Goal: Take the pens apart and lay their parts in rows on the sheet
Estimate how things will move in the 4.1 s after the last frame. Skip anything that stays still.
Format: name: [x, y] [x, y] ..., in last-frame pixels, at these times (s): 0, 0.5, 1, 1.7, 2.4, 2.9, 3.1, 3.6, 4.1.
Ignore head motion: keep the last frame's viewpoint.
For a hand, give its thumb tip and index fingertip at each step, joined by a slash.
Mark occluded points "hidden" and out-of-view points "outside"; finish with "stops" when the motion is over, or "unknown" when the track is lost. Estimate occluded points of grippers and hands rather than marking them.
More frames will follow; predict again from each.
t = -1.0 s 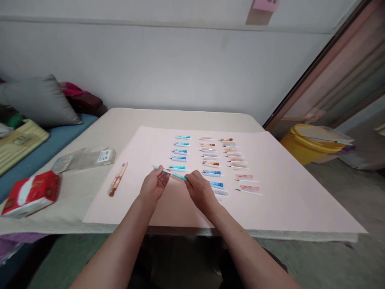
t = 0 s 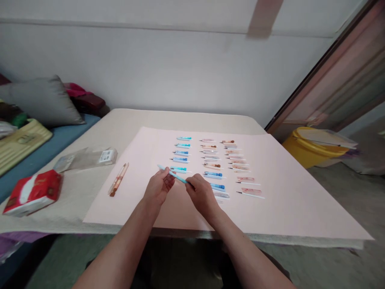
turquoise pen end piece: [180, 179] [181, 178] [181, 180] [181, 186] stops
right hand: [189, 183]/[185, 187] [189, 183]/[184, 182] [187, 184]/[187, 192] [180, 185]/[180, 191] [179, 187]/[179, 192] stops

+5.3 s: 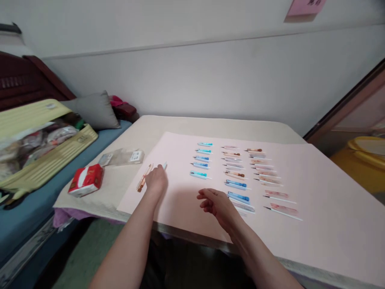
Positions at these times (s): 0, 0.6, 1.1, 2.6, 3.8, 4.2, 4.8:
pale blue pen barrel: [165, 168] [154, 168] [155, 166] [152, 170] stops
pale blue pen barrel: hidden hidden hidden [196, 186] [179, 169] [180, 170] [186, 170]
left hand: [160, 173]/[163, 172] [152, 173]/[151, 174] [156, 170]/[155, 171] [190, 185]/[192, 185] [178, 167]/[178, 167] [179, 166]/[180, 167] [187, 166]/[187, 169]
right hand: [203, 190]/[200, 194] [206, 190]/[203, 194] [207, 189]/[204, 193] [219, 181]/[215, 183] [212, 180]/[208, 182] [211, 185]/[207, 187] [210, 186]/[204, 188]

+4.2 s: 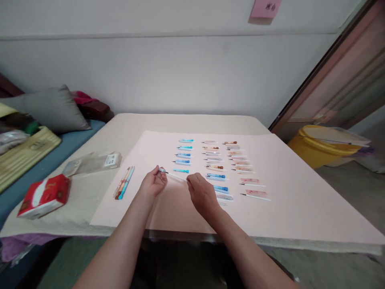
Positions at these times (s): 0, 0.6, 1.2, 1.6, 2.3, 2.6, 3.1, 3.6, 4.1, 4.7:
pale blue pen barrel: [161, 170] [166, 169] [176, 173] [176, 175] [158, 169] [155, 169] [155, 169] [161, 169] stops
turquoise pen end piece: [183, 171] [183, 171] [183, 171] [183, 171] [178, 171] [179, 172] [176, 173] [176, 174] [177, 176] [173, 180]
thin white pen refill: [176, 177] [176, 176] [183, 178] [184, 180] hidden hidden hidden hidden hidden hidden
left hand: [160, 166]/[160, 167] [168, 166]/[168, 168] [179, 171]/[181, 172] [179, 174]/[180, 176] [159, 167]/[158, 168] [155, 167]/[155, 167] [155, 166]/[154, 167] [163, 166]/[163, 168] stops
right hand: [192, 182]/[188, 185] [191, 183]/[186, 186] [191, 181]/[189, 184] [187, 182]/[187, 184] [186, 174]/[184, 171] [186, 176]/[184, 175] [184, 176]/[182, 178] [187, 178]/[183, 181] [184, 179]/[182, 185] [180, 183]/[177, 186]

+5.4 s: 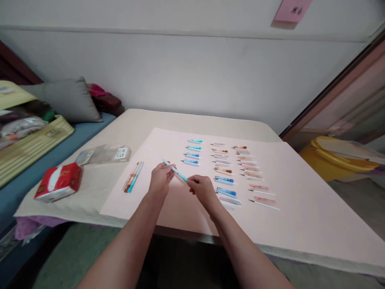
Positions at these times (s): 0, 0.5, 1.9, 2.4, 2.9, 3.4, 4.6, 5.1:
pale blue pen barrel: [170, 165] [170, 165] [172, 164] [173, 164] [157, 166] [142, 169] stops
turquoise pen end piece: [183, 177] [184, 177] [183, 178] [182, 181] [159, 184] [134, 186] stops
left hand: [173, 165]/[171, 162] [173, 164]/[170, 161] [176, 165]/[172, 161] [178, 166]/[175, 164] [157, 170]/[156, 171] [160, 172]/[161, 172] [164, 176]/[159, 173] [163, 172]/[169, 168]

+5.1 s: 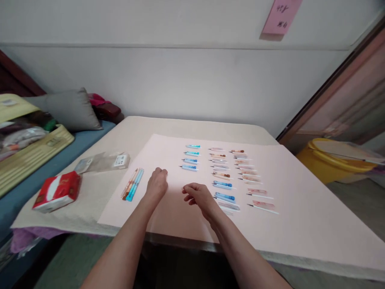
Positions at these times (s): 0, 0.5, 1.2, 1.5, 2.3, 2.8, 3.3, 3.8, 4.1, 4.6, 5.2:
pale blue pen barrel: hidden hidden hidden hidden [185, 178] [175, 176] [170, 174] [165, 171] stops
thin white pen refill: [189, 169] [189, 169] [189, 169] [189, 169] [189, 169] [189, 169] [189, 175] [179, 179] [177, 169] [173, 170] [173, 171]
left hand: [161, 178]/[167, 175] [162, 177]/[167, 171] [169, 174]/[174, 170] [171, 171]/[175, 168] [173, 170]/[172, 169] [179, 175]/[177, 175] [172, 172]/[172, 172] [165, 169]/[164, 169] [162, 167]/[161, 168] stops
right hand: [186, 188]/[184, 192] [185, 189]/[183, 192] [190, 176]/[188, 180] [195, 175]/[191, 169] [194, 179]/[193, 179] [181, 178]/[183, 180] [193, 173]/[195, 174] [188, 182]/[186, 182] [188, 170]/[184, 171] [183, 169]/[180, 173] [182, 172]/[178, 176]

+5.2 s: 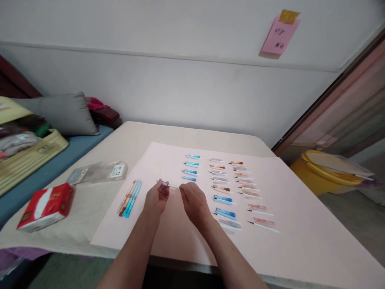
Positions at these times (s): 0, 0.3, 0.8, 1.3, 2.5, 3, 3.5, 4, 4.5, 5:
pale blue pen barrel: [165, 184] [170, 184] [172, 187] [164, 184] [160, 185] [153, 183] [159, 183] [161, 182] [162, 180] [163, 179]
blue pen end piece: [191, 179] [191, 179] [191, 179] [189, 177] [177, 185] [167, 191] [172, 192] stops
left hand: [163, 180]/[162, 181] [169, 181]/[169, 182] [173, 184]/[172, 186] [163, 182]/[162, 183] [159, 182]/[158, 183] [154, 181]/[154, 182] [160, 180]/[159, 182] [164, 180]/[164, 182] [165, 178]/[166, 179] [166, 177]/[166, 179]
right hand: [184, 190]/[180, 194] [180, 192]/[176, 195] [183, 191]/[180, 195] [193, 186]/[192, 177] [186, 187]/[182, 188] [175, 198]/[173, 200] [179, 195]/[177, 199] [181, 195]/[178, 200] [180, 196]/[177, 195] [178, 196]/[178, 203]

